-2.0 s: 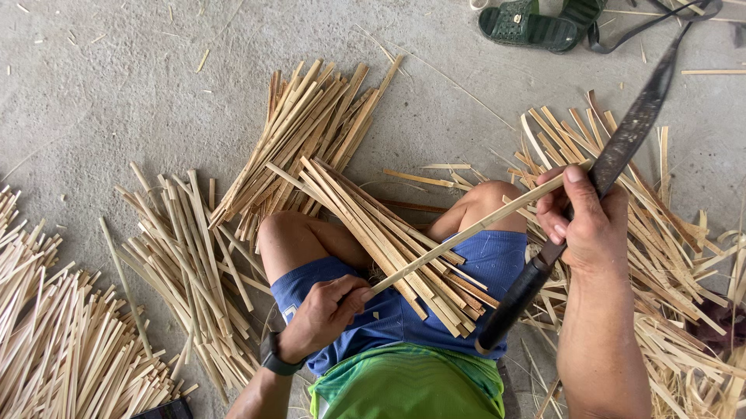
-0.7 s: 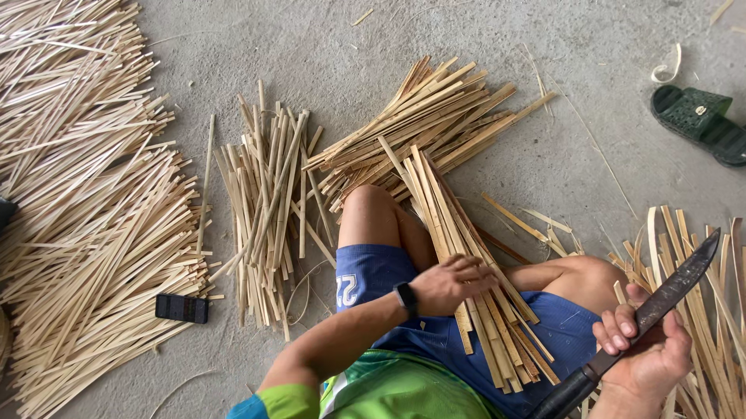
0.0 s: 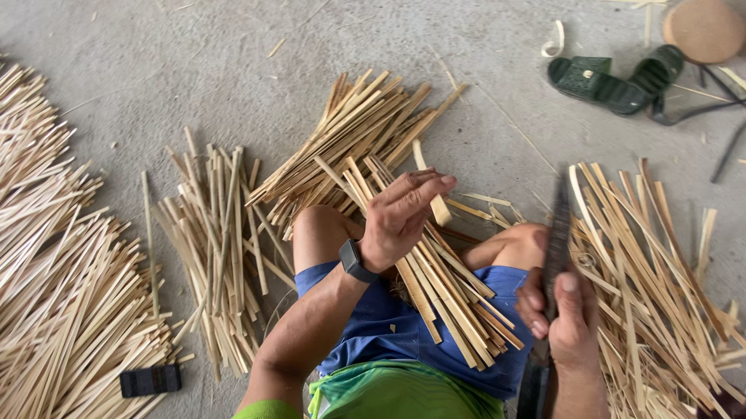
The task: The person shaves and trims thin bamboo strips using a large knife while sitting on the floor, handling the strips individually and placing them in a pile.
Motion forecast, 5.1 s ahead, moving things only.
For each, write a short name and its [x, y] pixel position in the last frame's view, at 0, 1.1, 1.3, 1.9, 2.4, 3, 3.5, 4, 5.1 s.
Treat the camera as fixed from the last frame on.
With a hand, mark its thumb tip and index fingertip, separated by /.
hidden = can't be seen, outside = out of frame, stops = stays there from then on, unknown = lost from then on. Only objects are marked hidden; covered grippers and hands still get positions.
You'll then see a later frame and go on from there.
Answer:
large knife with black handle: [550, 297] [487, 288] [487, 287] [490, 278] [486, 276] [534, 297] [589, 294] [443, 305] [699, 406]
thin pale bamboo strip: [429, 186] [446, 220] [445, 218] [453, 217] [463, 219] [477, 218] [517, 226] [358, 325] [238, 158]
left hand: [434, 202]/[450, 186] [456, 233]/[465, 217] [456, 232]/[465, 216] [458, 225]/[468, 207] [459, 229]/[468, 201] [445, 220]/[457, 215] [507, 232]/[517, 215] [326, 286]/[342, 297] [267, 255]/[270, 244]
right hand: [571, 274]/[538, 237] [487, 275]/[457, 264] [487, 271]/[454, 268] [489, 254]/[461, 254] [486, 253]/[471, 216] [566, 255]/[530, 219] [628, 263]/[564, 222] [446, 265]/[411, 283] outside/[734, 374]

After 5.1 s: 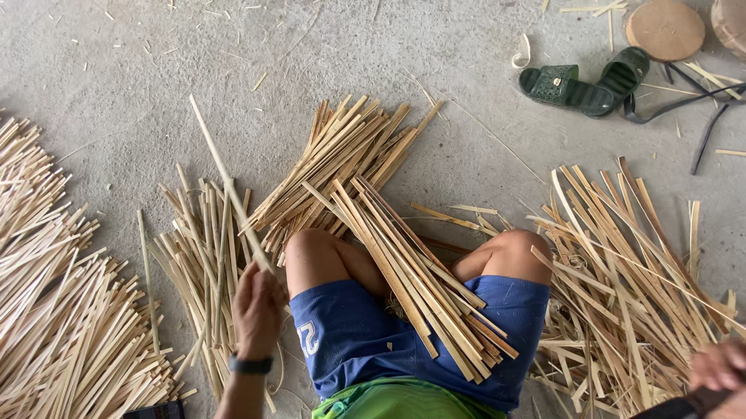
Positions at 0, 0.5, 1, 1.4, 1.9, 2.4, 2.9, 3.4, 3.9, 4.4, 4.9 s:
large knife with black handle: [711, 398] [556, 315] [486, 293] [485, 295] [485, 296] [479, 294] [481, 286] [569, 301] [621, 344] [559, 335] [557, 331]
thin pale bamboo strip: [231, 186] [421, 184] [447, 225] [444, 227] [444, 229] [448, 231] [461, 229] [432, 216] [297, 266] [193, 304] [193, 304]
pale bamboo offcut strip: hidden hidden hidden hidden hidden hidden hidden [565, 222] [623, 277] stops
left hand: [264, 279]/[266, 268] [427, 204]/[433, 191] [450, 234]/[464, 217] [451, 233]/[462, 220] [450, 235]/[462, 220] [445, 232]/[456, 220] [452, 243]/[458, 215] [421, 213]/[436, 212] [302, 278]/[285, 259] [399, 254]/[416, 242] [408, 239]/[430, 233]
right hand: outside/[741, 361] [595, 286]/[536, 264] [493, 275]/[470, 299] [487, 277]/[469, 305] [485, 278]/[465, 302] [484, 276]/[460, 269] [480, 266]/[458, 238] [607, 252]/[567, 252] [655, 300]/[630, 301] [573, 282]/[557, 263] [570, 285]/[549, 263]

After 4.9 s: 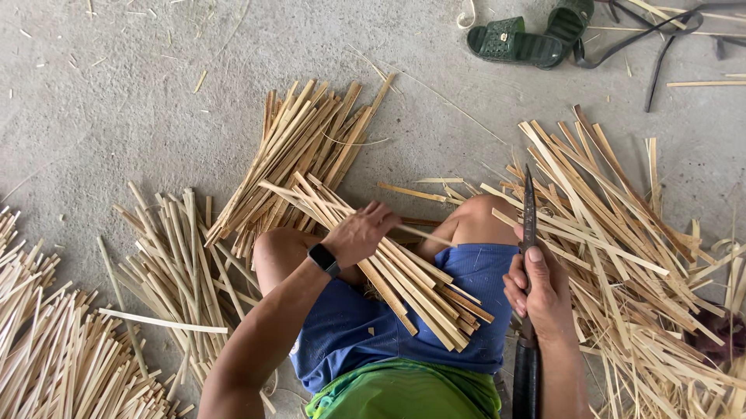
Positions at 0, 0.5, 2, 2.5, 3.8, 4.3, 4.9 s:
large knife with black handle: [528, 293] [468, 280] [443, 272] [444, 272] [507, 271] [428, 287] [486, 283]
thin bamboo strip: [402, 227] [396, 219] [392, 224] [429, 229] [490, 204] [374, 313] [314, 366]
left hand: [379, 225]/[399, 216] [407, 214]/[417, 200] [400, 215]/[406, 199] [411, 231]/[417, 209] [433, 217]/[433, 200] [340, 261]/[351, 278] [258, 321]/[290, 339]
right hand: [534, 247]/[515, 229] [473, 258]/[446, 224] [433, 250]/[415, 239] [428, 258]/[424, 210] [502, 238]/[495, 213] [426, 236]/[390, 263] [491, 244]/[454, 266]

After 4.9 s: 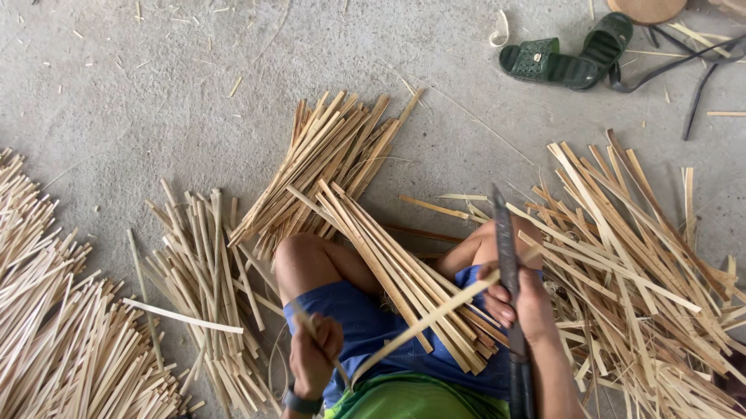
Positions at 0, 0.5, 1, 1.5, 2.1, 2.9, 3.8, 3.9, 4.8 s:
large knife with black handle: [513, 303] [602, 327] [726, 373] [600, 329] [493, 302] [467, 301] [466, 296] [461, 294] [470, 290]
thin bamboo strip: [350, 372] [329, 355] [205, 286] [213, 278] stops
left hand: [281, 320]/[311, 340] [309, 348]/[324, 367] [237, 308]/[211, 300] [407, 273]/[426, 271] [427, 230]/[442, 220] [428, 240]/[443, 215] [425, 240]/[437, 214] [422, 234]/[435, 211] [447, 237]/[449, 227]
right hand: [520, 263]/[480, 283] [608, 299]/[557, 305] [718, 339]/[651, 304] [624, 298]/[564, 283] [504, 281]/[472, 267] [466, 281]/[438, 284] [460, 277]/[437, 270] [454, 274]/[436, 263] [477, 257]/[472, 286]

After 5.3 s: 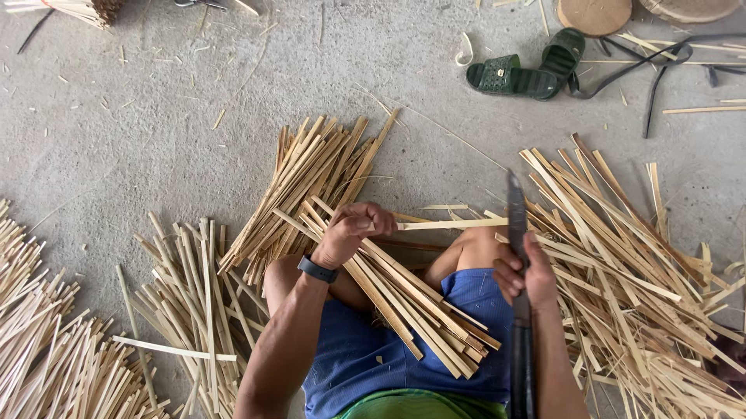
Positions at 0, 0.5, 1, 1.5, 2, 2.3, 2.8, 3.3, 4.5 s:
large knife with black handle: [519, 291] [474, 290] [477, 304] [518, 294] [570, 294] [595, 294] [567, 288] [449, 330] [417, 354]
thin bamboo strip: [425, 225] [405, 265] [312, 360] [272, 331] [169, 274] [247, 226] [273, 216] [316, 259] [471, 265]
left hand: [376, 226]/[387, 229] [427, 272]/[425, 250] [258, 318]/[286, 322] [288, 353]/[316, 367] [211, 318]/[218, 302] [254, 238]/[259, 225] [273, 221]/[283, 207] [371, 253]/[371, 244] [357, 322]/[364, 326]
right hand: [528, 234]/[497, 223] [490, 242]/[439, 249] [477, 263]/[447, 286] [538, 261]/[491, 277] [649, 288]/[599, 293] [620, 280]/[571, 286] [587, 268]/[541, 269] [444, 304]/[423, 283] [403, 310]/[389, 328]

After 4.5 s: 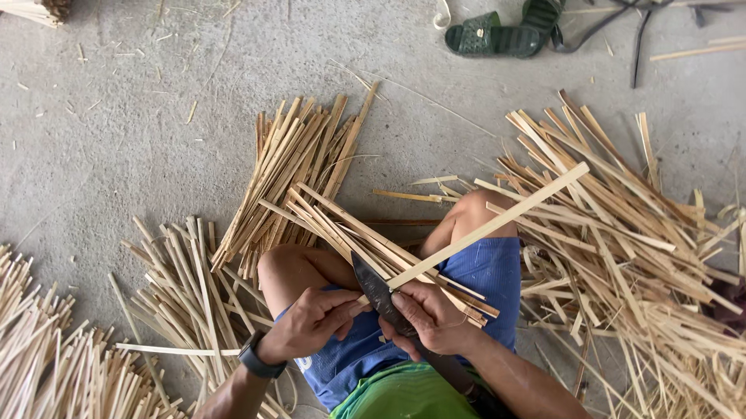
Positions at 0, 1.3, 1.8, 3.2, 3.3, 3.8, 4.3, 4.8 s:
large knife with black handle: [417, 335] [575, 300] [532, 291] [434, 282] [435, 284] [431, 277] [450, 281] [516, 270]
thin bamboo strip: [466, 242] hidden hidden [176, 323] stops
thin bamboo strip: hidden hidden [397, 242] [383, 217] [384, 223] [390, 222] [401, 226] [432, 202]
left hand: [355, 308]/[363, 312] [268, 284]/[261, 267] [382, 240]/[395, 233] [392, 230]/[396, 202] [395, 230]/[398, 205] [396, 235]/[394, 202] [402, 230]/[414, 220] [401, 219]/[400, 209]
right hand: [400, 293]/[387, 312] [577, 251]/[572, 248] [521, 270]/[518, 263] [427, 271]/[402, 247] [428, 275]/[405, 246] [412, 254]/[399, 214] [453, 250]/[425, 259] [532, 216]/[508, 210]

